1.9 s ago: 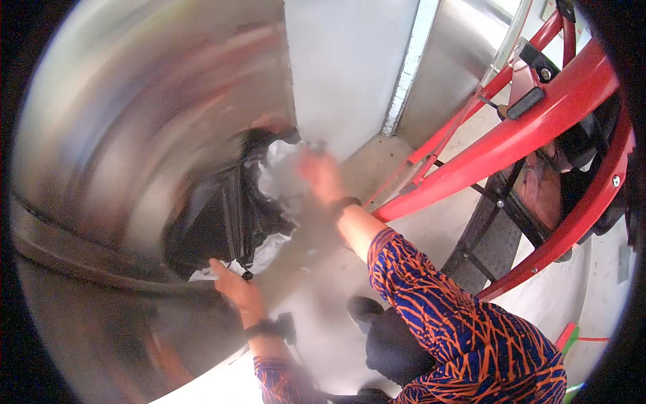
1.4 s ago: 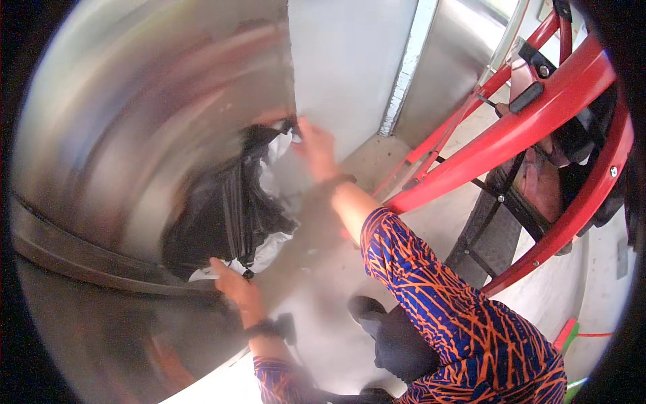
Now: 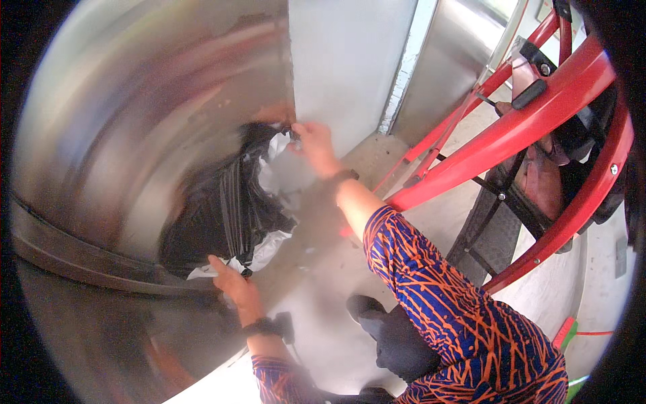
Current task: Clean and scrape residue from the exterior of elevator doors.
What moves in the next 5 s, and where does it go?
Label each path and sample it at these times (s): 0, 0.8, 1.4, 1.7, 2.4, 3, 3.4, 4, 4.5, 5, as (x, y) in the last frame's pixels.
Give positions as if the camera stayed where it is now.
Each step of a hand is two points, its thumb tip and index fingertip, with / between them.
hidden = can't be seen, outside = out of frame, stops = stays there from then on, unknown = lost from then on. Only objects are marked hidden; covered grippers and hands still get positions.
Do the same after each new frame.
left hand: (211, 256)/(228, 259) (211, 256)/(227, 258) (211, 257)/(227, 263) (213, 259)/(224, 262) (208, 260)/(226, 268) (209, 262)/(225, 269) (214, 263)/(230, 268) (215, 260)/(228, 265) (215, 264)/(229, 270) (218, 263)/(231, 273)
right hand: (295, 123)/(294, 134) (299, 130)/(295, 136) (299, 161)/(295, 167) (267, 147)/(268, 161) (271, 162)/(271, 176) (277, 169)/(280, 185) (283, 166)/(281, 180) (288, 163)/(283, 175) (294, 141)/(292, 147) (287, 130)/(285, 139)

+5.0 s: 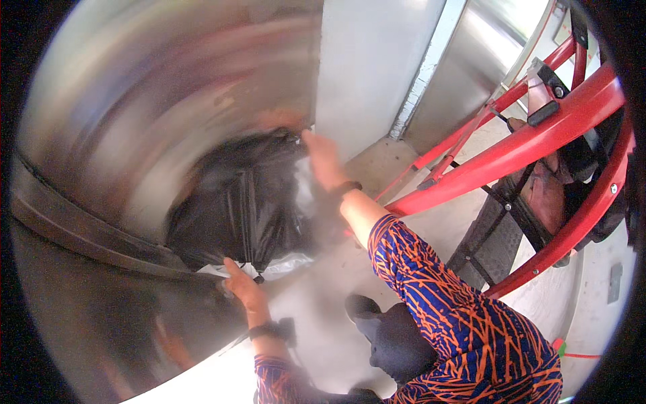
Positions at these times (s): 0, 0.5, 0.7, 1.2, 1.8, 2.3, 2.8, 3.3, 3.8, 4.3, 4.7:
black and white protective film: (248, 206) (244, 209) (249, 207) (248, 205) (248, 205) (246, 203) (254, 228) (243, 210) (229, 221) (236, 219) (234, 219)
left hand: (225, 262)/(236, 271) (227, 263)/(227, 267) (224, 260)/(234, 267) (225, 257)/(237, 265) (223, 257)/(235, 265) (223, 255)/(235, 260) (228, 269)/(245, 272) (236, 264)/(239, 265) (232, 264)/(227, 259) (223, 261)/(222, 255) (193, 262)/(197, 263)
right hand: (306, 131)/(301, 139) (300, 137)/(302, 150) (321, 124)/(311, 139) (311, 121)/(310, 130) (312, 130)/(314, 138) (313, 161)/(311, 166) (292, 198)/(297, 210) (220, 254)/(228, 242) (205, 264)/(199, 253) (217, 275)/(205, 264) (228, 271)/(217, 263)

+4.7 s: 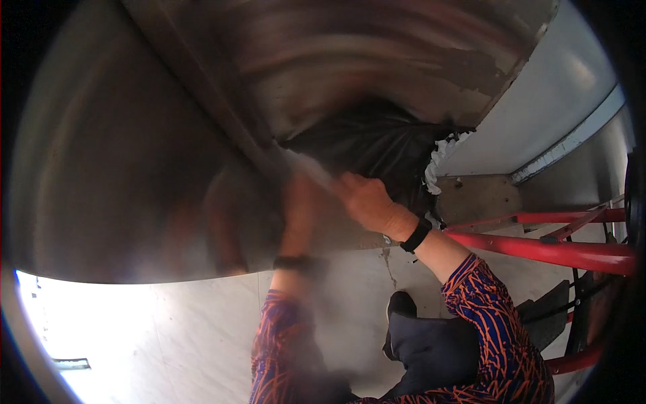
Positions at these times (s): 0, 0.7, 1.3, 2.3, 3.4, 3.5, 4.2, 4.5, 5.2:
black and white protective film: (378, 158) (373, 158) (369, 166) (368, 165) (366, 172) (372, 172) (371, 169) (365, 169) (383, 170)
left hand: (304, 172)/(306, 174) (274, 146)/(282, 159) (274, 156)/(276, 162) (272, 150)/(278, 156) (273, 161)/(275, 162) (277, 160)/(280, 162) (291, 161)/(279, 161) (263, 160)/(272, 169) (292, 165)/(294, 170)
right hand: (346, 202)/(340, 188) (341, 208)/(337, 201) (338, 211)/(334, 204) (345, 208)/(336, 197) (352, 213)/(337, 201) (355, 212)/(341, 200) (365, 210)/(352, 200) (355, 213)/(343, 201) (366, 211)/(355, 199)

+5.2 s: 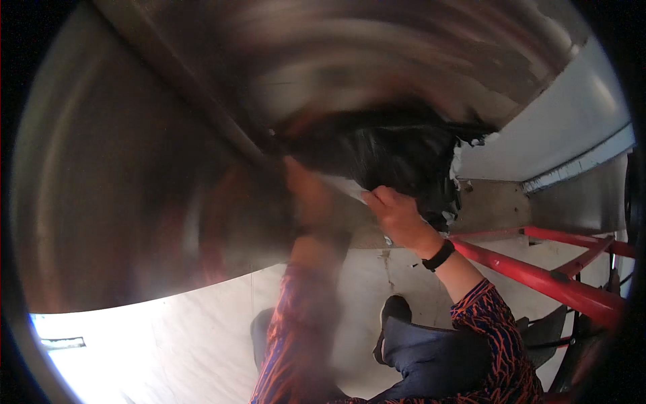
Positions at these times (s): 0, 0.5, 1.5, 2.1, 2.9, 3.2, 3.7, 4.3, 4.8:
black and white protective film: (392, 166) (374, 158) (382, 152) (398, 150) (381, 133) (381, 136) (380, 141) stops
left hand: (293, 157)/(295, 161) (302, 165)/(317, 167) (327, 147)/(336, 155) (335, 140)/(340, 148) (329, 147)/(330, 153) (330, 155)/(329, 155) (333, 166)/(334, 167) (339, 173)/(341, 176) (339, 176)/(341, 181)
right hand: (372, 211)/(361, 198) (473, 155)/(471, 148) (437, 153)/(432, 142) (461, 151)/(444, 157) (437, 157)/(432, 164) (437, 165)/(431, 172) (439, 174)/(430, 178) (480, 150)/(474, 144) (481, 121)/(468, 130)

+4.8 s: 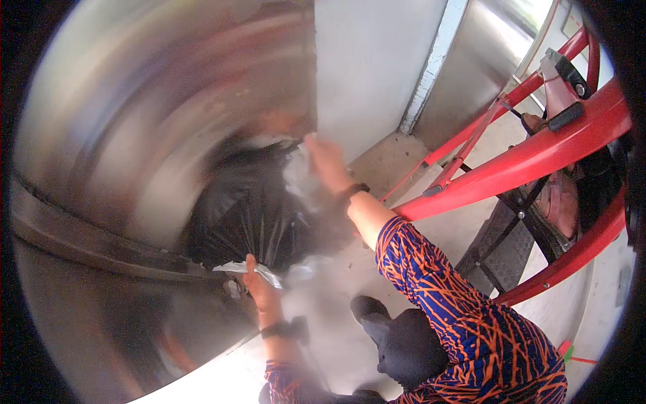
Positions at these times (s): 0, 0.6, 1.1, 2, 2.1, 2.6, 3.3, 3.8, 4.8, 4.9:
right hand: (308, 136)/(307, 150) (312, 135)/(312, 149) (317, 135)/(317, 143) (325, 142)/(311, 156) (326, 135)/(320, 146) (319, 137)/(316, 143) (307, 140)/(305, 158) (311, 146)/(311, 156) (315, 137)/(316, 142) (315, 137)/(317, 140)

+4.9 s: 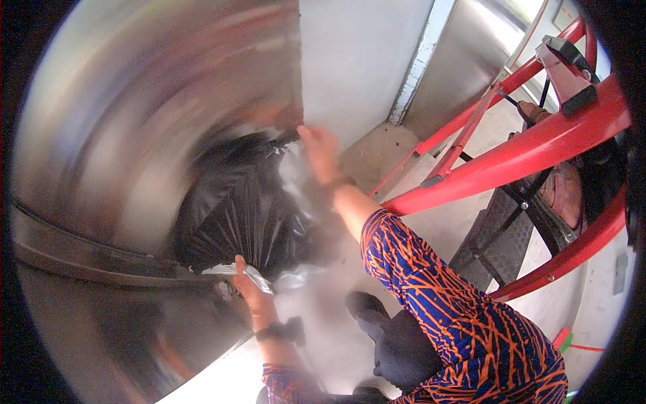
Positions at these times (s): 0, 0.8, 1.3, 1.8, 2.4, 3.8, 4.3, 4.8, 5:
black and white protective film: (246, 214) (244, 219) (244, 218) (243, 214) (246, 214) (256, 216) (259, 227) stops
left hand: (237, 257)/(244, 256) (236, 259)/(245, 258) (235, 259)/(245, 260) (236, 258)/(244, 255) (234, 268)/(240, 254) (244, 261)/(251, 263) (251, 252)/(258, 261) (250, 258)/(259, 259) (246, 263)/(255, 263)
right hand: (300, 128)/(302, 132) (299, 134)/(301, 135) (300, 132)/(304, 137) (304, 133)/(306, 138) (300, 130)/(299, 140) (305, 156)/(294, 167) (304, 174)/(310, 187) (316, 190)/(315, 198) (315, 195)/(310, 201)

